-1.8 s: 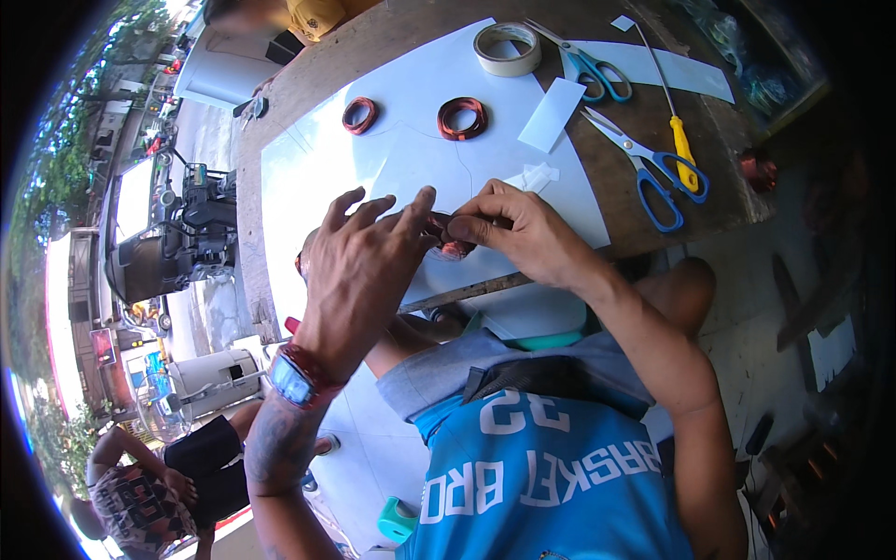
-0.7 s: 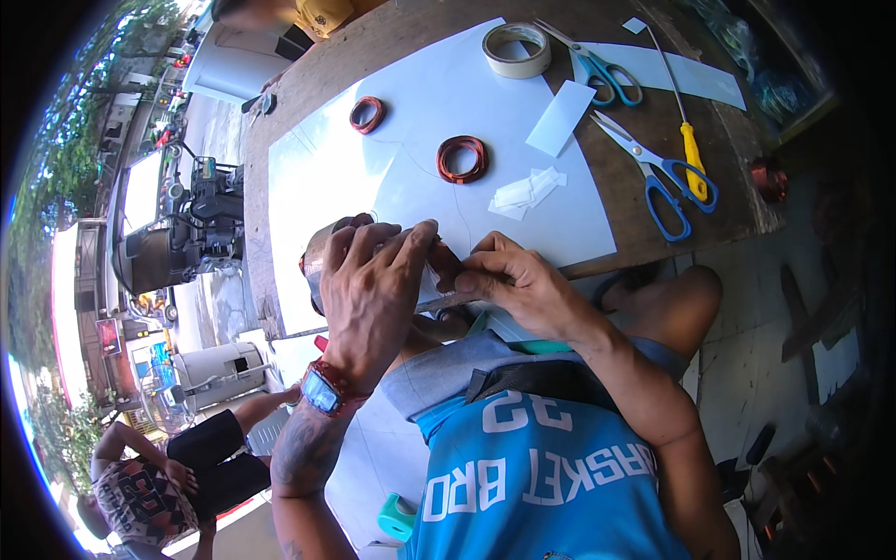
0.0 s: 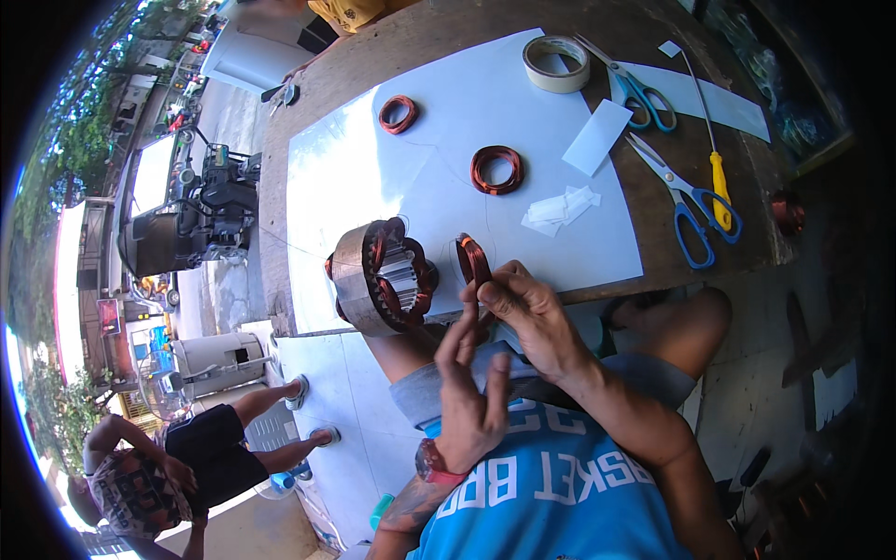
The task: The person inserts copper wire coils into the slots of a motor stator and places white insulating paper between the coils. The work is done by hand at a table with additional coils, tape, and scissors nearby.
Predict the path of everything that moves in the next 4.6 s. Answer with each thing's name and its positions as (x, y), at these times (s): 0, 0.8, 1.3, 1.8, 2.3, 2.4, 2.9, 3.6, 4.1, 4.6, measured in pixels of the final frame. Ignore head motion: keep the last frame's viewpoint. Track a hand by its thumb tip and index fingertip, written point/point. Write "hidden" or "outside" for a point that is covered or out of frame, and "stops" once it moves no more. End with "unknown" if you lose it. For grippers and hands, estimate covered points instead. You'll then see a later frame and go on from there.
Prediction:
copper wire coil: (473, 269) (475, 290) (454, 294) (450, 293) (455, 291) (452, 293) (448, 295) (455, 301) (473, 299) (479, 302)
left hand: (503, 354)/(466, 310) (444, 295)/(455, 249) (442, 284)/(443, 262) (431, 286)/(439, 265) (424, 295)/(443, 261) (420, 298)/(439, 263) (415, 295)/(432, 275) (428, 303)/(442, 277) (455, 353)/(433, 325) (471, 339)/(430, 313)
right hand: (485, 294)/(462, 298) (486, 325)/(476, 309) (464, 332)/(455, 320) (462, 329)/(452, 318) (465, 328)/(460, 311) (465, 331)/(459, 312) (462, 341)/(446, 312) (478, 336)/(466, 318) (485, 328)/(479, 310) (492, 334)/(484, 317)

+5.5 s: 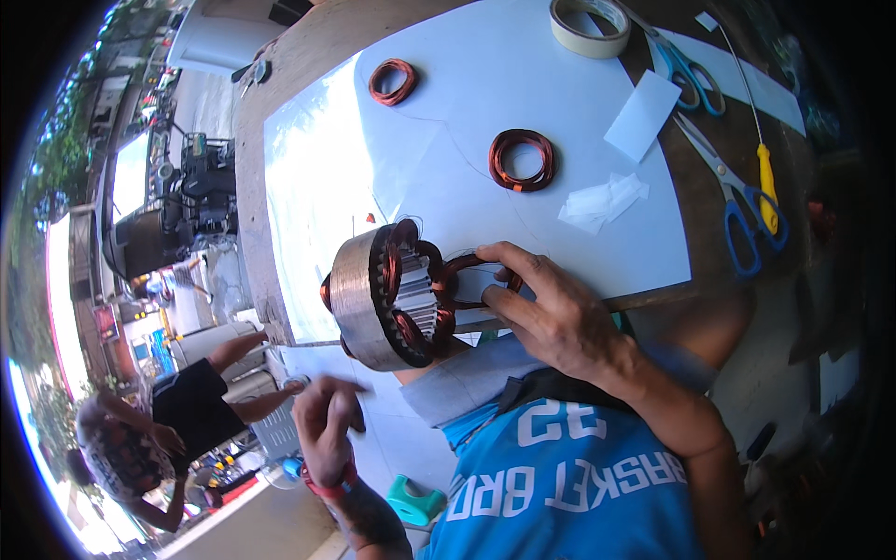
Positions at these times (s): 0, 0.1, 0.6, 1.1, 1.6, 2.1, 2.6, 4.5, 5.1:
copper wire coil: (480, 281) (477, 281) (477, 283) (451, 285) (454, 288) (437, 284) (418, 284) (413, 284) (403, 267)
left hand: (343, 405)/(368, 399) (353, 351)/(353, 339) (394, 347)/(363, 296) (385, 342)/(362, 302) (380, 332)/(353, 288) (386, 338)/(363, 303) (386, 356)/(392, 301) (367, 358)/(357, 305) (364, 312)/(345, 278)
right hand: (507, 307)/(497, 295) (505, 306)/(496, 294) (503, 311)/(495, 297) (482, 309)/(468, 291) (492, 314)/(479, 297) (475, 312)/(467, 292) (466, 307)/(458, 291) (462, 331)/(444, 308) (447, 294)/(442, 280)

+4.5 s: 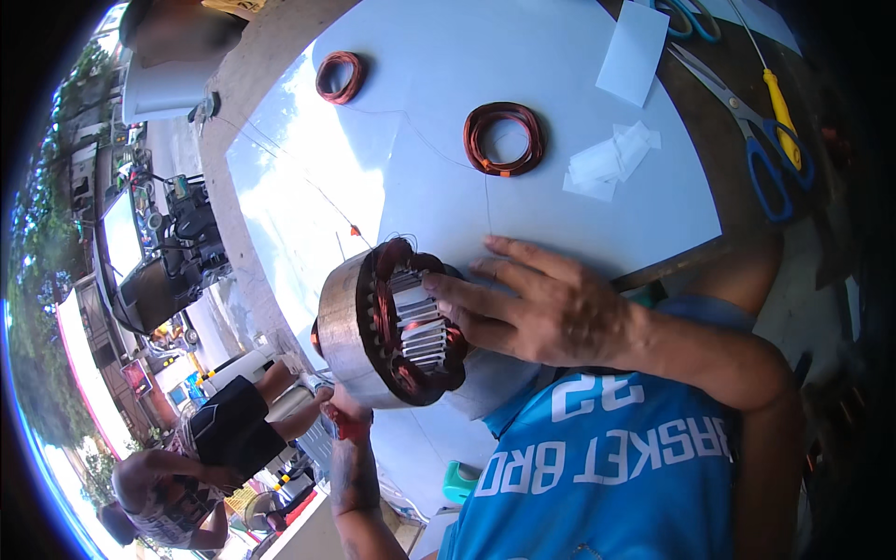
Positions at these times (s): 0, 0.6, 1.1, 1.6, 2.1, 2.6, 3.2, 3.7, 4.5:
copper wire coil: (417, 284) (400, 273) (391, 273) (396, 271) (386, 277) (396, 272) (397, 270) (387, 269) (387, 265)
steel motor stator with copper windings: (388, 325) (378, 297) stops
left hand: (388, 368)/(367, 313) (372, 325)/(344, 294) (371, 323)/(346, 298) (372, 323)/(349, 300) (367, 325)/(352, 312) (368, 324)/(353, 303) (368, 324)/(348, 300) (369, 321)/(350, 303) (381, 317)/(333, 264)
right hand: (478, 329)/(453, 309) (452, 297)/(443, 284) (433, 279)/(436, 269) (439, 286)/(436, 262) (440, 279)/(434, 267) (445, 282)/(435, 252) (451, 278)/(436, 256) (437, 276)/(436, 269) (437, 286)/(437, 278)

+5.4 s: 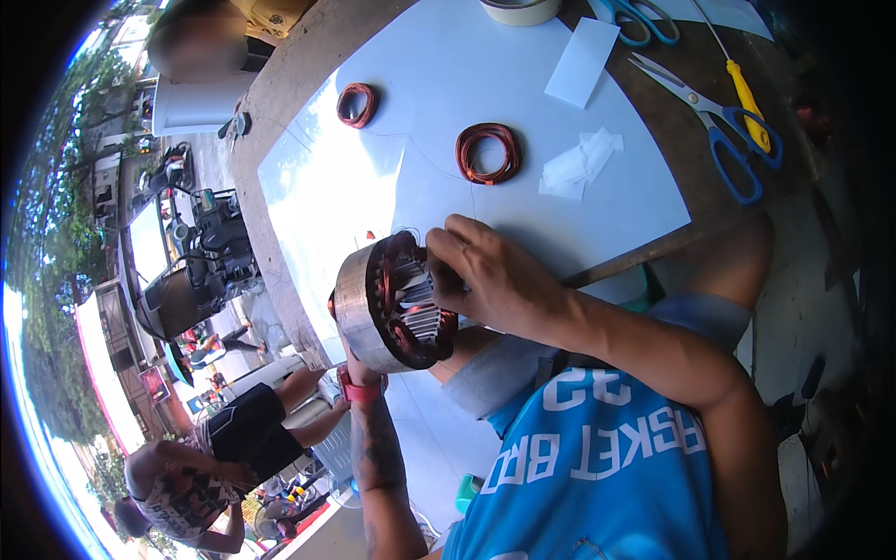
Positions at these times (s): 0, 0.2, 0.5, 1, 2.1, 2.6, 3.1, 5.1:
small white insulating paper strip: hidden hidden hidden hidden hidden hidden (595, 245) (573, 337)
left hand: (380, 303)/(361, 273) (388, 318)/(345, 277) (431, 370)/(380, 316) (445, 354)/(389, 318) (297, 259)/(408, 242) (258, 281)/(310, 220) (518, 387)/(508, 380) (563, 363)/(556, 339)
right hand: (441, 287)/(437, 258) (444, 297)/(441, 264) (438, 310)/(437, 290) (462, 316)/(447, 296) (396, 196)/(380, 219) (475, 256)/(481, 236) (622, 276)/(609, 246) (585, 351)/(580, 332)

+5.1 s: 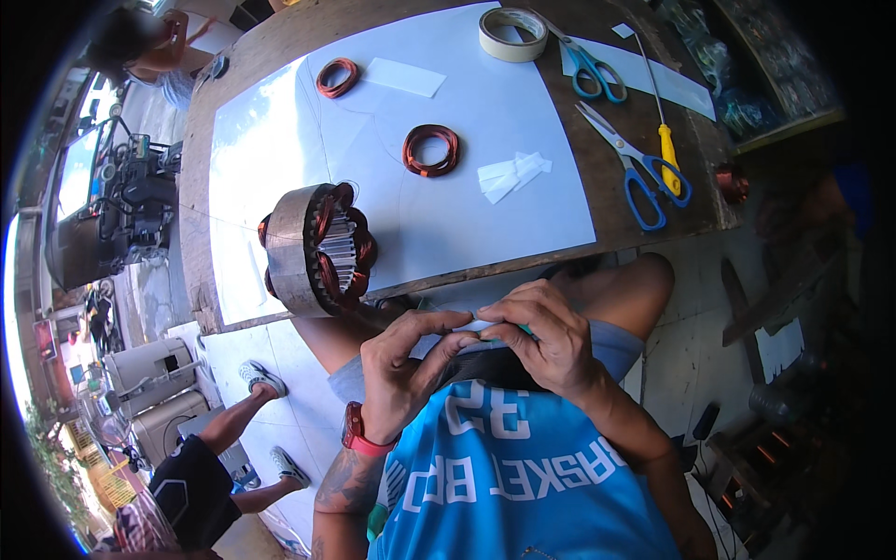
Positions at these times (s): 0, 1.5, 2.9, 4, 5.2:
steel motor stator with copper windings: (318, 251) (318, 251) (313, 256) (311, 265) (316, 273)
small white insulating paper strip: (475, 326) (456, 328) hidden (351, 268) (369, 276)
left hand: (464, 346)/(459, 322) (446, 338)/(442, 327) (335, 324)/(306, 269) (351, 329)/(305, 271) (353, 332)/(328, 283)
right hand: (487, 335)/(486, 311) (464, 331)/(467, 314) (357, 278)/(348, 258) (383, 290)/(365, 262) (390, 281)/(381, 256)

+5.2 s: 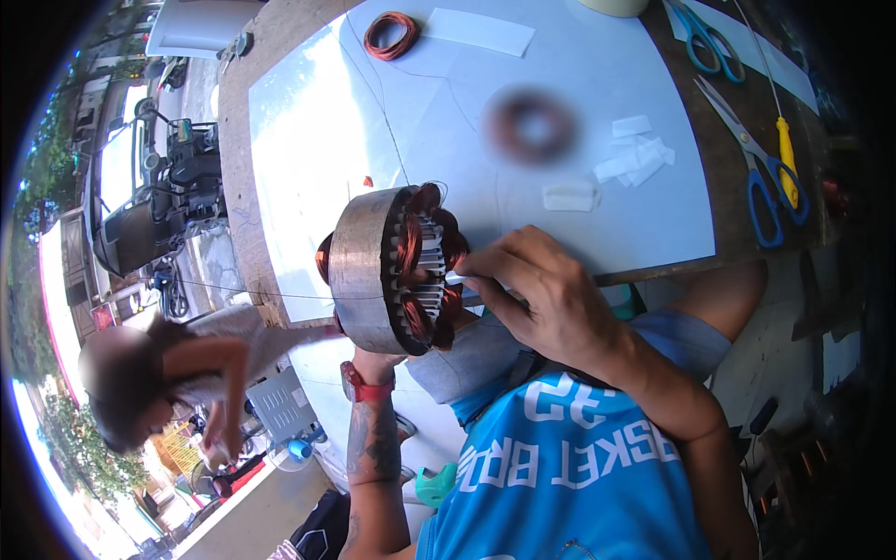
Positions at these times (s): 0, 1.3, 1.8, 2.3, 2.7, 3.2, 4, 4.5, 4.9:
steel motor stator with copper windings: (391, 270) (388, 276) (390, 271) (389, 272) (390, 273) (380, 270) (382, 272) (379, 279) (379, 284)
small white insulating paper strip: (455, 277) (454, 279) (455, 280) (454, 278) (442, 281) (422, 282) hidden hidden hidden
left hand: (435, 330)/(404, 276) (417, 310)/(409, 276) (433, 330)/(419, 274) (434, 340)/(420, 277) (436, 341)/(428, 281) (424, 330)/(401, 262) (413, 336)/(384, 272) (413, 347)/(383, 286) (408, 346)/(380, 284)
right hand: (482, 287)/(471, 261) (490, 305)/(472, 272) (477, 290)/(472, 266) (482, 300)/(474, 269) (483, 310)/(462, 279) (480, 317)/(456, 282) (469, 282)/(467, 257) (452, 284)/(461, 272) (458, 291)/(458, 271)

